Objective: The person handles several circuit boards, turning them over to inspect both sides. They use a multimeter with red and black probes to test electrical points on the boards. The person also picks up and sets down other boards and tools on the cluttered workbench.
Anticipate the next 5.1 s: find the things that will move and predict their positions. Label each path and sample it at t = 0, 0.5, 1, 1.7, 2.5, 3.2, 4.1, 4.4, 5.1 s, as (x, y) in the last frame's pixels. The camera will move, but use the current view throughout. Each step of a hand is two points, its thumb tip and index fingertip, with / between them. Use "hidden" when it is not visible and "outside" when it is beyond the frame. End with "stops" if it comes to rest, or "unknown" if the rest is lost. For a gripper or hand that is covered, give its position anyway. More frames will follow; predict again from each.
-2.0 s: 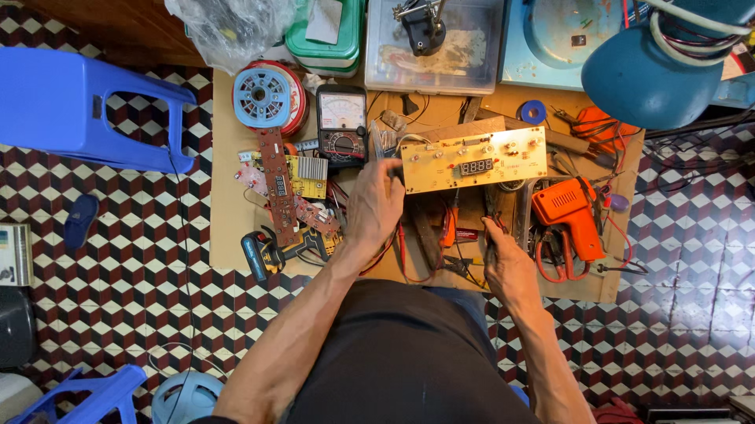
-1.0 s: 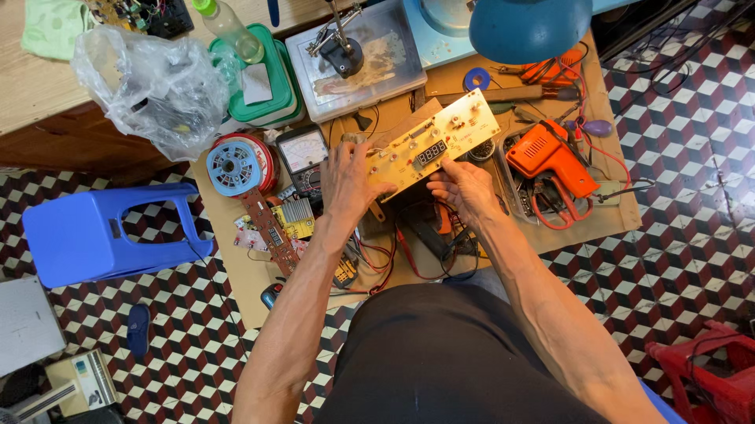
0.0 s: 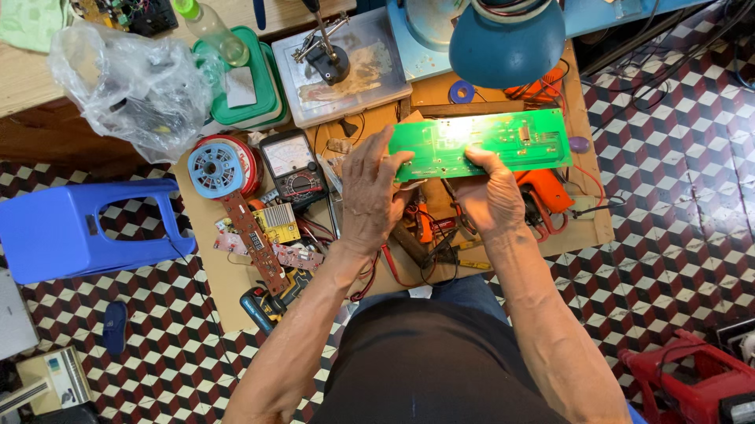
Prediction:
yellow and green circuit board with digit display: (479, 145) (500, 108) (500, 100) (501, 104) (494, 111) (478, 108) (470, 110) stops
left hand: (401, 187)/(407, 154) (440, 147)/(430, 132) (442, 134)/(435, 128) (442, 138)/(435, 132) (441, 143)/(435, 135) (430, 146)/(421, 139) (434, 155)/(424, 144) stops
right hand: (471, 150)/(470, 137) (492, 117)/(493, 94) (491, 106)/(492, 80) (490, 110)/(488, 85) (485, 117)/(484, 98) (466, 128)/(460, 117) (463, 135)/(462, 127) stops

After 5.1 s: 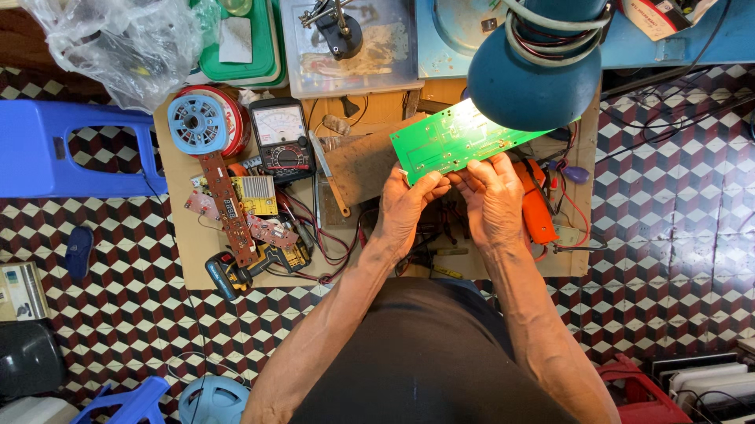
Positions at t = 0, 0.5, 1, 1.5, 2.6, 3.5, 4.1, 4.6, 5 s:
yellow and green circuit board with digit display: (484, 133) (485, 134) (485, 135) (484, 135) (487, 136) (503, 133) (500, 127) stops
left hand: (435, 173)/(430, 159) (436, 173)/(430, 160) (437, 173)/(429, 164) (439, 172)/(430, 162) (440, 172)/(433, 164) (448, 161)/(440, 152) (456, 156)/(447, 144) stops
right hand: (475, 162)/(477, 143) (474, 160)/(476, 144) (471, 161)/(475, 145) (471, 161)/(474, 147) (473, 162)/(477, 148) (480, 152)/(492, 132) (484, 146)/(497, 124) (483, 145)/(500, 116) (479, 148)/(496, 115)

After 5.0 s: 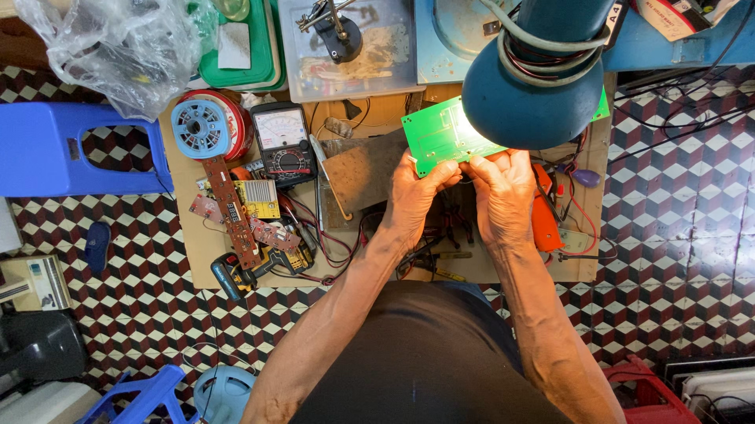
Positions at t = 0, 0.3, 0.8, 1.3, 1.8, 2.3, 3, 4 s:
left hand: (450, 163)/(442, 148) (450, 165)/(441, 149) (451, 167)/(443, 154) (449, 165)/(442, 154) (443, 164)/(440, 153) (441, 164)/(438, 152) (441, 164)/(437, 154) (421, 175)/(382, 142)
right hand: (475, 157)/(494, 122) (476, 157)/(493, 122) (485, 154)/(489, 134) (480, 153)/(488, 133) (482, 152)/(489, 131) (481, 153)/(488, 133) (481, 153)/(488, 133) (483, 154)/(484, 139)

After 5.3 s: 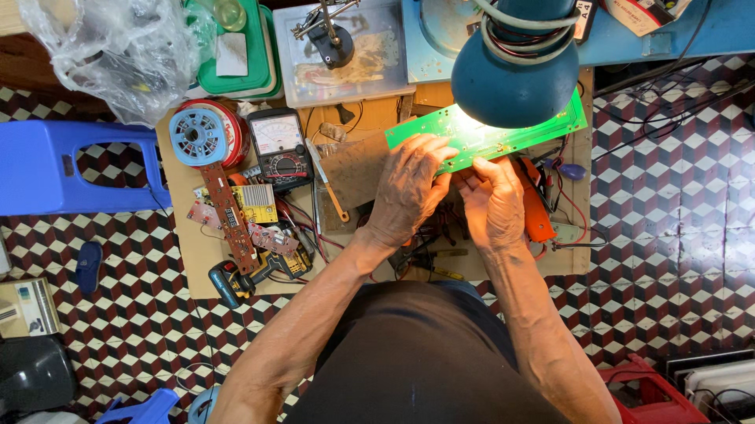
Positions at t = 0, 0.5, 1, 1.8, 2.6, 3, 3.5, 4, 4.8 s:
yellow and green circuit board with digit display: (486, 134) (481, 134) (487, 133) (497, 111) (479, 139) (483, 160) (479, 164) stops
left hand: (445, 172)/(450, 150) (445, 174)/(447, 153) (449, 173)/(451, 156) (452, 156)/(456, 137) (442, 153)/(444, 145) (439, 160)/(444, 151) (434, 162)/(445, 158) (429, 164)/(442, 160) (430, 159)/(447, 159)
right hand: (482, 162)/(481, 142) (479, 160)/(475, 143) (482, 161)/(480, 135) (487, 147)/(484, 124) (491, 151)/(476, 149) (489, 157)/(471, 154) (485, 159)/(470, 156) (481, 162)/(468, 158) (451, 170)/(443, 159)

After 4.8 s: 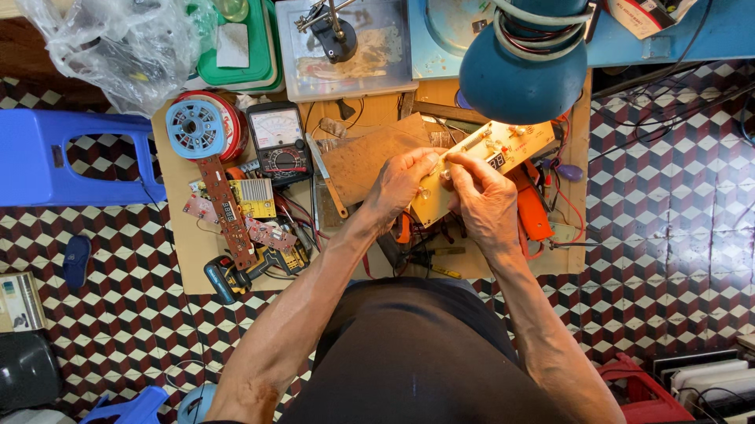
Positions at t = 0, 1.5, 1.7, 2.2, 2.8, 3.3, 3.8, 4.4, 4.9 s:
yellow and green circuit board with digit display: (479, 165) (477, 167) (482, 166) (493, 163) (494, 162) (465, 181) (448, 187) (402, 186) (390, 161)
left hand: (434, 157)/(449, 158) (426, 157)/(444, 158) (428, 157)/(443, 157) (429, 153)/(449, 153) (428, 153)/(443, 152) (405, 172)/(425, 171) (370, 211)/(377, 193) (327, 181)/(326, 164) (308, 219)/(311, 214)
right hand: (455, 168)/(447, 157) (556, 164)/(536, 169) (563, 164)/(555, 164) (520, 159)/(509, 159) (509, 153)/(500, 153) (484, 170)/(474, 168) (477, 184)/(474, 180) (415, 188)/(418, 194) (475, 223)/(470, 215)

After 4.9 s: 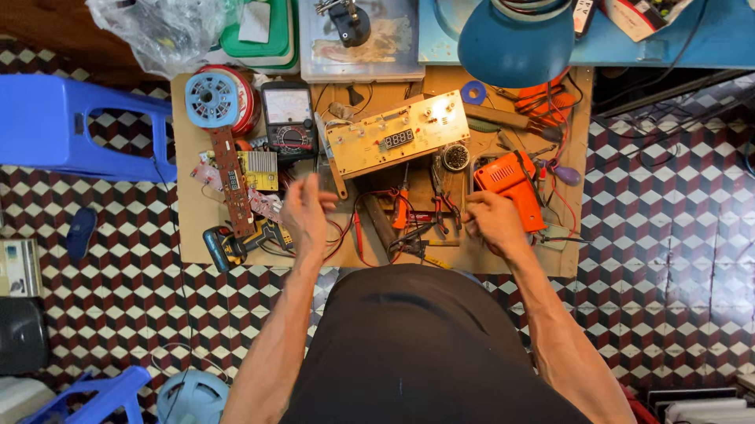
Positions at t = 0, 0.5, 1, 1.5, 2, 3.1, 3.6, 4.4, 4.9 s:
red multimeter probe: (359, 233) (354, 227) (358, 258) (346, 266) (350, 232) (321, 149) (278, 125) (300, 130) (305, 134)
black multimeter probe: hidden hidden hidden hidden hidden (423, 251) (413, 217) (384, 123) (393, 128)
left hand: (313, 185)/(315, 184) (358, 232)/(344, 230) (361, 261)/(351, 254) (359, 272)/(359, 273) (358, 243)/(354, 243) (343, 166)/(330, 153) (267, 128)/(288, 115) (321, 126)/(326, 122) (334, 131)/(334, 127)
right hand: (470, 206)/(465, 200) (428, 220)/(430, 222) (400, 211)/(407, 212) (403, 211)/(407, 202) (434, 195)/(439, 204) (444, 254)/(437, 248) (474, 253)/(480, 246) (371, 125)/(373, 118) (377, 131)/(380, 125)

